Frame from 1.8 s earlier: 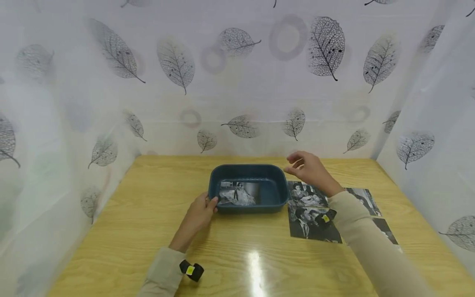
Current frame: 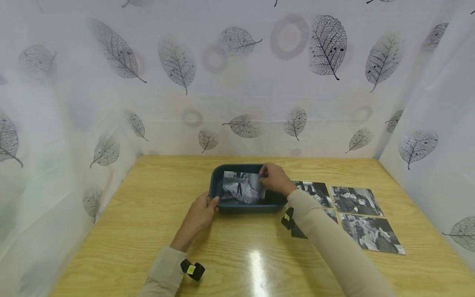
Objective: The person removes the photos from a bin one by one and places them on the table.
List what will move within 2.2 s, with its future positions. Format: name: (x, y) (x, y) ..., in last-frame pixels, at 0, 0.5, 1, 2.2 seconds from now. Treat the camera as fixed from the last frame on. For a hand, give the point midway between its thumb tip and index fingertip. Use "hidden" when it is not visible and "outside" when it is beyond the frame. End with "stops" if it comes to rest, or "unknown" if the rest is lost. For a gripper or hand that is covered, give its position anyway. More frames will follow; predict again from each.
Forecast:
black-and-white photograph: (248, 188) (260, 175) (274, 188) (263, 240)
right hand: (262, 178) (279, 165) (294, 177) (279, 225)

